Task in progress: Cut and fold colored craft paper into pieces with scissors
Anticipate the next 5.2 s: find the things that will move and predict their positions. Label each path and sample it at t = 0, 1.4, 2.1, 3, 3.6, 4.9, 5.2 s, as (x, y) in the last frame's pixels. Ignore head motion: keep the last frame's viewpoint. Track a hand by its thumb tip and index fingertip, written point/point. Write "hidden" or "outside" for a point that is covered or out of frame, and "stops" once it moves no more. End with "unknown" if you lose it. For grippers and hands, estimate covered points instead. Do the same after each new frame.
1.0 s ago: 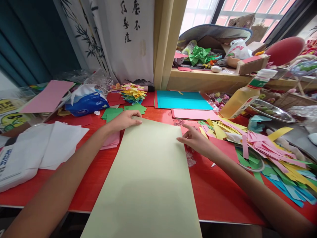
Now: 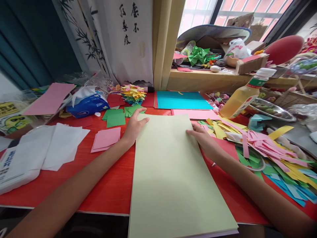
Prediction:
stack of pale green paper: (172, 172) (172, 169) (168, 167) (171, 163) (154, 194) stops
left hand: (149, 119)/(146, 109) (143, 117)/(144, 115) (143, 120)/(142, 113) (143, 118)/(153, 113) (165, 198)/(169, 170) (155, 165)/(151, 167) (150, 157)/(149, 161)
right hand: (187, 131)/(184, 124) (189, 129)/(184, 122) (185, 131)/(180, 125) (189, 127)/(183, 114) (195, 142)/(188, 136) (210, 208)/(199, 199) (204, 217)/(195, 201)

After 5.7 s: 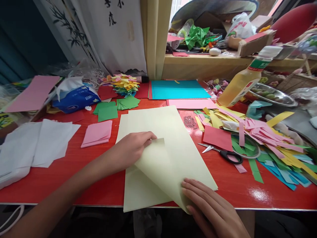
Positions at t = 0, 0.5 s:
pale green paper sheet: (162, 151) (168, 147)
left hand: (153, 140)/(158, 144) (161, 133)/(166, 136)
right hand: (192, 207)/(182, 192) (199, 206)/(192, 185)

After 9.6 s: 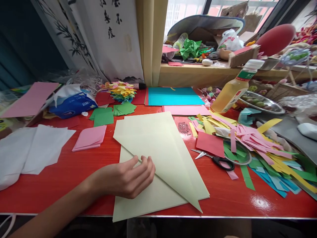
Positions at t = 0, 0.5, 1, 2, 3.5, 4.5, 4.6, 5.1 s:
pale green paper sheet: (159, 151) (159, 149) (158, 145) (140, 157) (139, 160) (141, 150) (141, 149) (140, 136)
black-handled scissors: (214, 159) (214, 159) (214, 159) (214, 158) (190, 145) (169, 157) (169, 156) (158, 152)
left hand: (144, 175)/(153, 167) (145, 172)/(156, 167) (149, 170)/(158, 162) (126, 145)/(130, 139) (129, 147)/(124, 149) (123, 139)/(121, 145) (123, 136)/(122, 142) (123, 125)/(123, 128)

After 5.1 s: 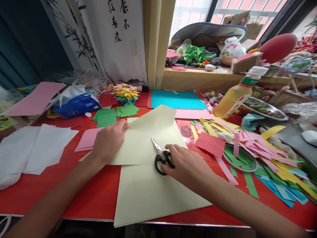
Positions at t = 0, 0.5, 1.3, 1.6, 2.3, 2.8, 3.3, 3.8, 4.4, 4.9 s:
pale green paper sheet: (144, 139) (142, 129) (145, 140) (144, 137) (128, 89) (135, 89) (136, 87) stops
black-handled scissors: (162, 156) (172, 153) (181, 121) (187, 127) (171, 158) (171, 159) (171, 159) (170, 159) stops
left hand: (127, 127)/(127, 130) (118, 121)/(120, 125) (127, 133)/(124, 137) (124, 129)/(125, 132) (88, 112)/(92, 115) (93, 116)/(96, 117) (93, 117)/(96, 118) (92, 117)/(95, 117) stops
right hand: (166, 163)/(168, 156) (181, 164)/(174, 152) (181, 129)/(178, 123) (186, 127)/(178, 125) (159, 162)/(158, 161) (159, 163)/(156, 161) (159, 163)/(157, 162) (160, 161)/(162, 167) (161, 161)/(168, 171) (161, 162)/(167, 172)

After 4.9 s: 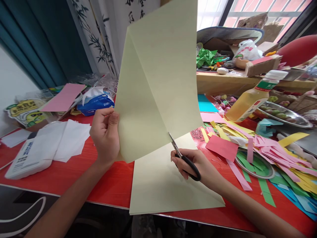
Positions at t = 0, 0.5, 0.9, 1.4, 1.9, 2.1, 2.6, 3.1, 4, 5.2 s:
pale green paper sheet: (156, 86) (157, 86) (157, 86) (162, 89) (163, 92) (162, 92) (167, 97) (167, 98) (171, 103) (175, 111)
black-handled scissors: (182, 157) (181, 157) (181, 157) (183, 157) (183, 157) (182, 157) (185, 157) (184, 157) (187, 158) (190, 156)
left hand: (117, 113)/(118, 113) (117, 113)/(118, 113) (116, 113)/(119, 113) (121, 115)/(121, 115) (120, 114)/(122, 115) (122, 114)/(122, 114) (126, 115)/(126, 117) (127, 115)/(127, 117) (130, 118)/(130, 119) (137, 122)/(136, 123)
right hand: (174, 158)/(179, 168) (174, 159)/(178, 168) (173, 159)/(177, 167) (172, 157)/(175, 164) (172, 157)/(177, 166) (172, 157)/(176, 166) (172, 156)/(178, 167) (173, 157)/(179, 168) (172, 158)/(183, 169) (176, 157)/(188, 166)

